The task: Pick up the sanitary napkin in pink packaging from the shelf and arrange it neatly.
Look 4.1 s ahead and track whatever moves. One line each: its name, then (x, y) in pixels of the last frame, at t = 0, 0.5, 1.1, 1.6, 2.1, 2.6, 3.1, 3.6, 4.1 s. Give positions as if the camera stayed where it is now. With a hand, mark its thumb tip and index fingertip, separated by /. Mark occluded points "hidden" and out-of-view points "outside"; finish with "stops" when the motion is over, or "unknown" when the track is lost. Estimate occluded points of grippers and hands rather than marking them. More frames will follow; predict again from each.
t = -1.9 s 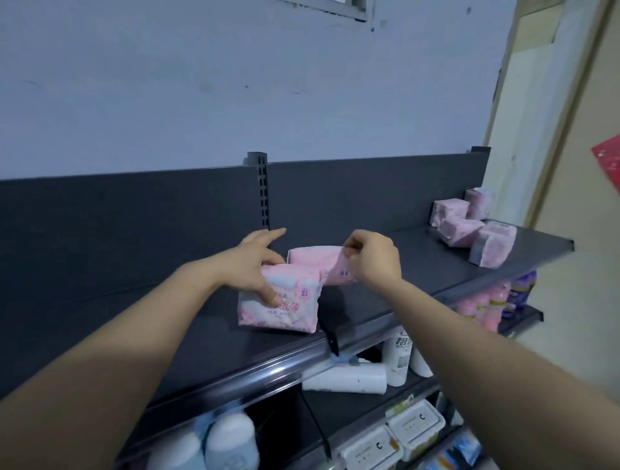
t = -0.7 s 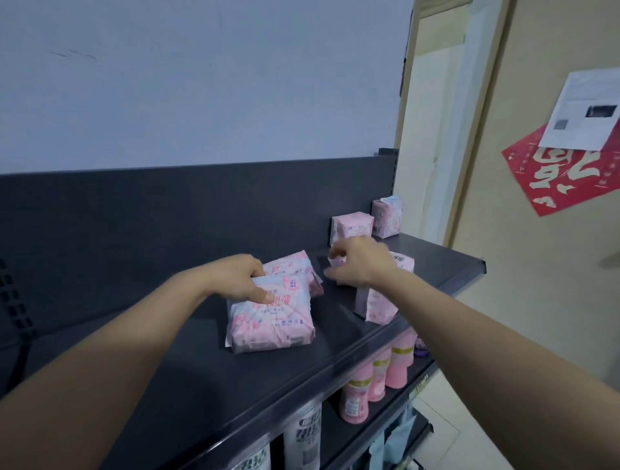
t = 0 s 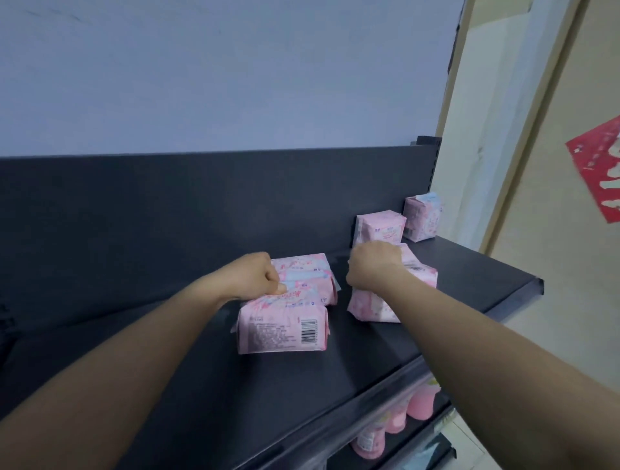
pink sanitary napkin pack: (283, 321) (304, 316) (304, 310) (321, 320) (224, 398) hidden hidden hidden hidden
pink sanitary napkin pack: (305, 275) (307, 269) (295, 265) (301, 263) (158, 294) hidden hidden hidden hidden
pair of pink sanitary napkin packs: (390, 289) (406, 292) (406, 284) (393, 279) (310, 295) outside hidden hidden hidden
left hand: (283, 290)/(263, 292) (282, 282)/(268, 289) (279, 280)/(267, 294) (273, 285)/(274, 298) (136, 338)/(140, 376) unknown
right hand: (359, 267)/(358, 260) (376, 299)/(363, 257) (393, 289)/(383, 256) (377, 282)/(385, 265) (279, 306)/(322, 275) outside unknown

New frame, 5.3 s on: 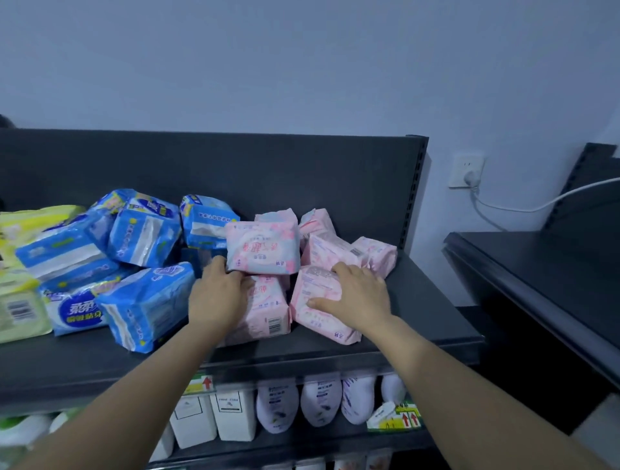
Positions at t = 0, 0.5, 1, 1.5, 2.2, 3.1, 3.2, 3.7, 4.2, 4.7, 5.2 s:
pink sanitary napkin pack: (260, 309) (264, 312) (255, 331) stops
pair of pink sanitary napkin packs: (326, 291) (328, 294) (336, 306) stops
left hand: (249, 278)/(238, 279) (255, 281)/(243, 284) (321, 355)/(298, 320) (426, 447)/(401, 384) unknown
right hand: (307, 299)/(333, 271) (323, 307)/(342, 271) (405, 372)/(415, 319) outside/(598, 431) unknown

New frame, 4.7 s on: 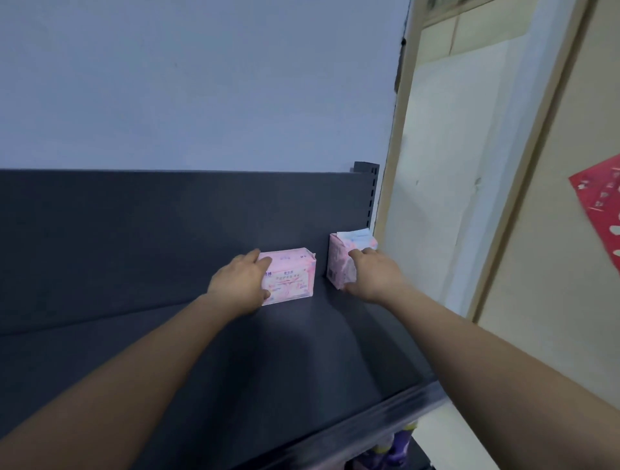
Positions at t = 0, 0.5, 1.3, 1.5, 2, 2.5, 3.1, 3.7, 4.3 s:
pink sanitary napkin pack: (287, 275) (288, 276) (57, 282) outside hidden hidden hidden hidden hidden
pink sanitary napkin pack: (350, 256) (351, 262) (174, 258) outside hidden hidden hidden hidden hidden
left hand: (268, 289)/(264, 268) (268, 276)/(270, 264) (3, 309)/outside outside unknown
right hand: (342, 281)/(352, 257) (356, 253)/(348, 229) (197, 238)/(217, 251) (14, 290)/(58, 309) unknown

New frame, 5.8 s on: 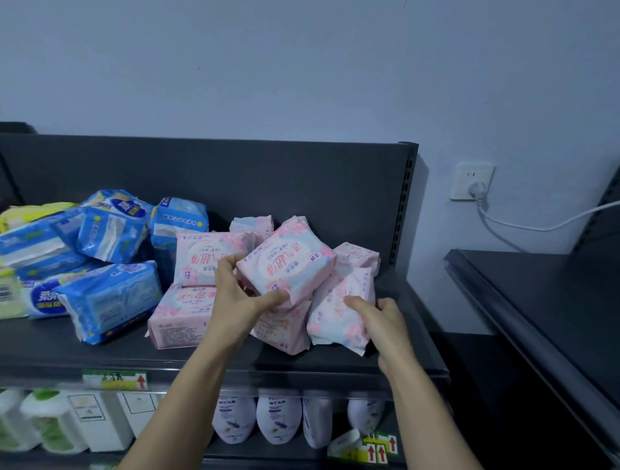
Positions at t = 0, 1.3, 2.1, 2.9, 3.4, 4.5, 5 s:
pink sanitary napkin pack: (287, 265) (315, 296) outside hidden hidden hidden hidden
pink sanitary napkin pack: (342, 307) (407, 298) outside hidden hidden hidden hidden
left hand: (289, 295)/(254, 261) (301, 295)/(293, 277) outside/(500, 461) unknown
right hand: (346, 298)/(362, 303) (408, 303)/(452, 290) outside unknown

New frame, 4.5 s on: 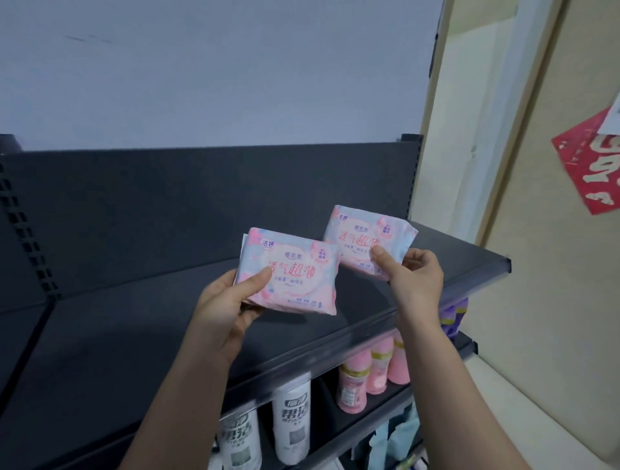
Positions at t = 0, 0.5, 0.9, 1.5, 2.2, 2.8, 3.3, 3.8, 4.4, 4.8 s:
pink sanitary napkin pack: (289, 271) (369, 252) (382, 219) (358, 221) (347, 227) (343, 226) (343, 226) (343, 226) hidden hidden
pink sanitary napkin pack: (368, 241) (446, 228) (454, 223) (417, 216) (401, 212) (414, 209) (428, 210) hidden hidden hidden
left hand: (271, 273)/(271, 268) (382, 253)/(369, 255) (396, 221)/(389, 220) (367, 222)/(358, 217) (359, 229)/(345, 217) (367, 237)/(346, 229) (370, 282)/(344, 261) outside unknown
right hand: (372, 246)/(397, 255) (449, 230)/(468, 235) (457, 224)/(471, 225) (423, 219)/(433, 214) (404, 215)/(404, 214) (403, 214)/(399, 193) (393, 264)/(376, 244) (390, 391)/(356, 363) outside unknown

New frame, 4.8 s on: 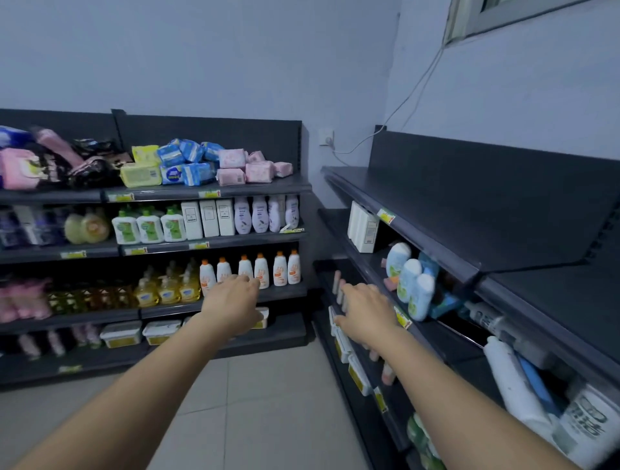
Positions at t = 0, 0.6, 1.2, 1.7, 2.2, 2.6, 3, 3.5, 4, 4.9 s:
pink sanitary napkin pack: (231, 176) (231, 176) (231, 176) (231, 176) (231, 176) (233, 181) (233, 180) (232, 174) (222, 165) (260, 182)
pink sanitary napkin pack: (232, 158) (232, 158) (232, 158) (232, 158) (232, 158) (234, 156) (228, 157) (231, 147) (243, 147) (285, 162)
left hand: (263, 307)/(256, 284) (246, 237)/(238, 221) (233, 199)/(228, 190) (230, 184)/(225, 175) (234, 171)/(226, 161) (232, 172)/(220, 176) (233, 174)/(223, 172) (232, 170)/(222, 165) (222, 162)/(213, 159) (251, 177)/(251, 172)
right hand: (333, 316)/(342, 293) (290, 235)/(295, 222) (266, 195)/(271, 187) (256, 180)/(261, 173) (254, 170)/(257, 161) (239, 162)/(246, 150) (233, 164)/(225, 145) (230, 153)/(235, 140) (245, 145)/(258, 145) (292, 168)/(301, 169)

